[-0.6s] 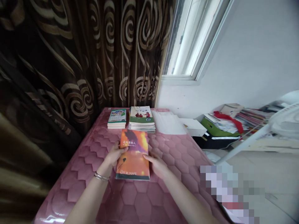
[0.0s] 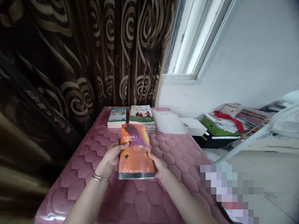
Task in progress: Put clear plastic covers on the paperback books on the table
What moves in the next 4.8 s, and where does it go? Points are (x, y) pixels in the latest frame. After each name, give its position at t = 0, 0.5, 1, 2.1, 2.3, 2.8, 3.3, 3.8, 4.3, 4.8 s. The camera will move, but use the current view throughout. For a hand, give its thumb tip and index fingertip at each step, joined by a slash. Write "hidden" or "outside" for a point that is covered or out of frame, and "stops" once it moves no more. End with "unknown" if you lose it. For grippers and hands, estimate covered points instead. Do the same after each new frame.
orange paperback book: (136, 151) (136, 155) (136, 146) (137, 160) stops
clear plastic book cover: (137, 151) (138, 155) (136, 144) (135, 142) (135, 135) (136, 138) stops
left hand: (131, 145)/(131, 139) (130, 149)/(130, 148) (122, 140)/(124, 142) (119, 144)/(123, 145) (122, 140)/(123, 141) (123, 137)/(123, 138) (114, 143)/(114, 142) (118, 148)/(119, 147) (121, 154)/(123, 149) (119, 153)/(121, 151)
right hand: (146, 153)/(140, 154) (145, 153)/(141, 150) (146, 155)/(137, 150) (146, 138)/(147, 141) (142, 126)/(142, 126) (144, 178)/(139, 166) (145, 175)/(138, 169) (145, 168)/(141, 169) (142, 169)/(140, 169) (145, 145)/(143, 146)

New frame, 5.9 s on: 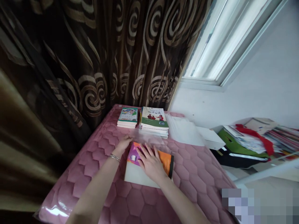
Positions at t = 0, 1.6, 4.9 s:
right hand: (139, 160)/(136, 149) (163, 145)/(166, 140) (165, 148)/(164, 147)

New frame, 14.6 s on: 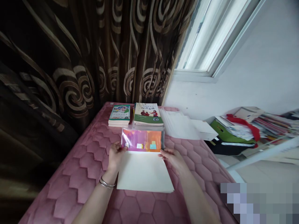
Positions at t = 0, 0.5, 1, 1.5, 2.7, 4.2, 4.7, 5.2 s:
clear plastic book cover: (143, 138) (141, 137) (142, 136) (141, 137) (142, 135) (143, 136) (143, 136) (145, 145)
left hand: (126, 147)/(121, 143) (128, 148)/(125, 146) (128, 148)/(124, 146) (128, 147)/(125, 145) (127, 148)/(125, 146) (127, 148)/(124, 146) (127, 148)/(125, 147) (127, 152)/(124, 150)

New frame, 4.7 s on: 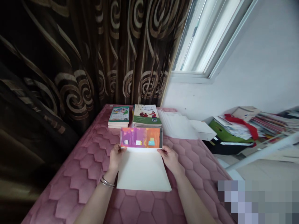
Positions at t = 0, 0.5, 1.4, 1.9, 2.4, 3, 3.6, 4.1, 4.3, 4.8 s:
orange paperback book: (143, 159) (143, 164) (142, 170) (142, 171) (142, 171) (142, 171) (142, 171) (142, 170) (142, 167) (140, 152)
clear plastic book cover: (142, 137) (144, 145) (142, 170) (142, 171) (142, 171) (142, 171) (142, 171) (142, 170) (142, 167) (140, 152)
left hand: (126, 148)/(124, 147) (126, 152)/(124, 150) (148, 173)/(147, 159) (124, 171)/(123, 158) (121, 159)/(119, 161) (149, 194)/(147, 172) (126, 188)/(134, 174) (133, 190)/(140, 180) (129, 184)/(137, 173) (119, 141)/(125, 144)
right hand: (158, 149)/(160, 152) (157, 151)/(157, 151) (164, 175)/(152, 165) (157, 188)/(151, 171) (142, 194)/(140, 175) (139, 202)/(135, 182) (147, 199)/(148, 178) (143, 189)/(139, 176) (147, 180)/(140, 171) (148, 150)/(147, 147)

